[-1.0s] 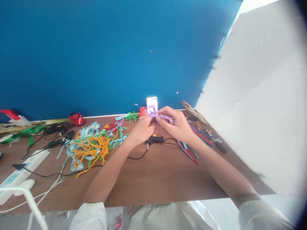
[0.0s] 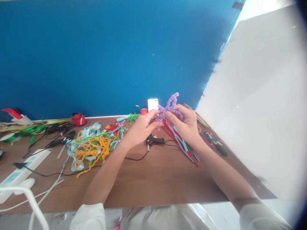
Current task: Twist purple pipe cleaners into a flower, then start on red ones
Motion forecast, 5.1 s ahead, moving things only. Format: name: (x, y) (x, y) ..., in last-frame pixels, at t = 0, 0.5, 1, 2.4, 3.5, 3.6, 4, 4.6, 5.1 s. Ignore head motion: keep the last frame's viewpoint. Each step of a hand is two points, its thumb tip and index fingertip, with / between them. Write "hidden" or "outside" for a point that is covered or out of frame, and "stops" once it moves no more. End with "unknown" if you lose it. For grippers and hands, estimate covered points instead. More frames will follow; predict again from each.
purple pipe cleaner flower: (168, 109) (169, 109) (163, 106) (168, 114) (147, 104) (149, 105) (150, 108) (156, 109) (160, 114)
left hand: (163, 123)/(165, 116) (160, 122)/(165, 113) (160, 119)/(164, 116) (166, 125)/(166, 127) (148, 110)/(148, 112) (150, 111)/(148, 115) (147, 106)/(146, 117) (150, 115)/(152, 110) (153, 114)/(154, 109)
right hand: (166, 112)/(168, 116) (168, 111)/(170, 116) (159, 120)/(161, 122) (162, 120)/(163, 119) (160, 119)/(157, 119) (159, 118)/(158, 119) (160, 117)/(160, 120) (162, 117)/(163, 121) (180, 113)/(179, 114)

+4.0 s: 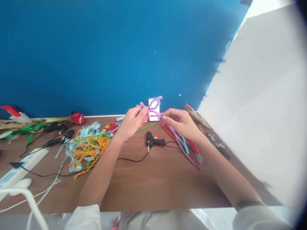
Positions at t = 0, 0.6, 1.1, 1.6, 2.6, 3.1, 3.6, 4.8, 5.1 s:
purple pipe cleaner flower: (152, 108) (158, 110) (162, 114) (160, 111) (172, 116) (172, 112) (172, 110) (167, 113) (167, 113)
left hand: (149, 106)/(148, 117) (151, 115)/(153, 110) (154, 115)/(156, 109) (154, 116)/(153, 106) (162, 122)/(161, 120) (163, 124)/(160, 125) (165, 126)/(168, 124) (165, 120)/(164, 119) (162, 119)/(162, 122)
right hand: (162, 118)/(161, 121) (164, 118)/(165, 122) (183, 114)/(181, 115) (181, 113)/(180, 115) (171, 113)/(173, 104) (168, 117)/(167, 109) (166, 116)/(167, 117) (166, 115)/(170, 119) (165, 114)/(170, 120)

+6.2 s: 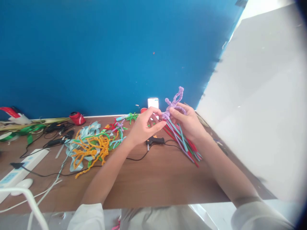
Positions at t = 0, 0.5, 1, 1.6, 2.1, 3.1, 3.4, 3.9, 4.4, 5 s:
purple pipe cleaner flower: (173, 105) (173, 105) (171, 106) (176, 103) (177, 104) (174, 106) (170, 106) (170, 107) (170, 107) (167, 109)
left hand: (166, 122)/(162, 117) (162, 121)/(162, 118) (157, 120)/(157, 124) (161, 115)/(160, 121) (166, 123)/(162, 127) (166, 117)/(163, 119) (166, 121)/(164, 121) (161, 123)/(162, 122) (164, 121)/(165, 120) (162, 123)/(162, 124)
right hand: (168, 109)/(171, 114) (166, 111)/(170, 115) (165, 111)/(168, 117) (171, 107)/(172, 113) (170, 107)/(172, 112) (166, 110)/(169, 114) (166, 110)/(168, 117) (165, 111)/(167, 116) (165, 109)/(169, 116) (162, 112)/(166, 120)

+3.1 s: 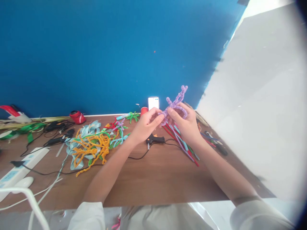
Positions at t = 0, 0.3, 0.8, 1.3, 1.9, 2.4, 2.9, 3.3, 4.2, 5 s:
purple pipe cleaner flower: (175, 105) (171, 105) (171, 106) (171, 106) (168, 108) (177, 104) (174, 103) (179, 103) (170, 106) (184, 103)
left hand: (166, 116)/(164, 119) (167, 120)/(165, 120) (162, 122)/(163, 121) (165, 121)/(165, 119) (163, 122)/(163, 123) (167, 123)/(165, 114) (165, 121)/(160, 122) (165, 114)/(160, 120) (165, 116)/(159, 122) (165, 115)/(169, 119)
right hand: (167, 109)/(169, 113) (167, 109)/(168, 116) (166, 110)/(168, 115) (166, 109)/(170, 115) (163, 111)/(166, 119) (170, 105)/(175, 114) (167, 109)/(171, 116) (169, 109)/(169, 115) (163, 113)/(163, 116) (173, 109)/(172, 110)

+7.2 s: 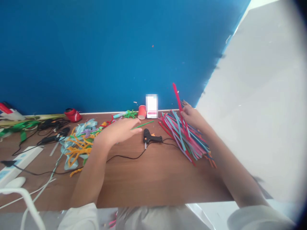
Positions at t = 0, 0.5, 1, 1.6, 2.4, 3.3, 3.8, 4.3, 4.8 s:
pair of red pipe cleaners: (180, 104) (184, 108) (185, 104) (181, 117) (177, 115) (161, 119) (162, 120) (161, 119) (158, 118)
left hand: (142, 129)/(141, 126) (159, 134)/(160, 130) (157, 137)/(155, 137) (164, 131)/(170, 130) (158, 129)/(164, 128) (165, 117)/(164, 123) (167, 117)/(165, 123) (164, 114)/(163, 117) (164, 115)/(161, 118)
right hand: (182, 112)/(181, 114) (182, 111)/(180, 111) (185, 106)/(186, 106) (172, 116)/(164, 123) (168, 112)/(167, 123) (164, 117)/(161, 118) (168, 116)/(167, 117) (167, 120)/(159, 120) (161, 126)/(155, 128)

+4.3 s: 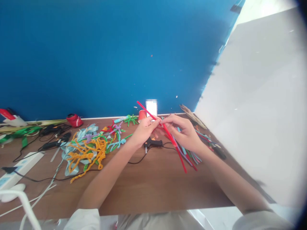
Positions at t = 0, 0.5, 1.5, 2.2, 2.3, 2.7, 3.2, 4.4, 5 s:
pair of red pipe cleaners: (161, 123) (159, 123) (157, 121) (155, 120) (155, 121) (156, 121) (157, 127) (157, 122) (158, 124)
left hand: (164, 119)/(163, 122) (164, 120)/(161, 122) (162, 118)/(161, 121) (158, 115)/(159, 119) (157, 115)/(158, 118) (162, 117)/(161, 121) (160, 125)/(159, 128) (161, 120)/(156, 122) (161, 121)/(157, 124)
right hand: (167, 125)/(159, 125) (161, 131)/(155, 132) (162, 132)/(154, 132) (160, 134)/(155, 134) (160, 134)/(155, 136) (157, 133)/(156, 137) (153, 136)/(159, 143) (153, 131)/(153, 138) (158, 127)/(160, 138)

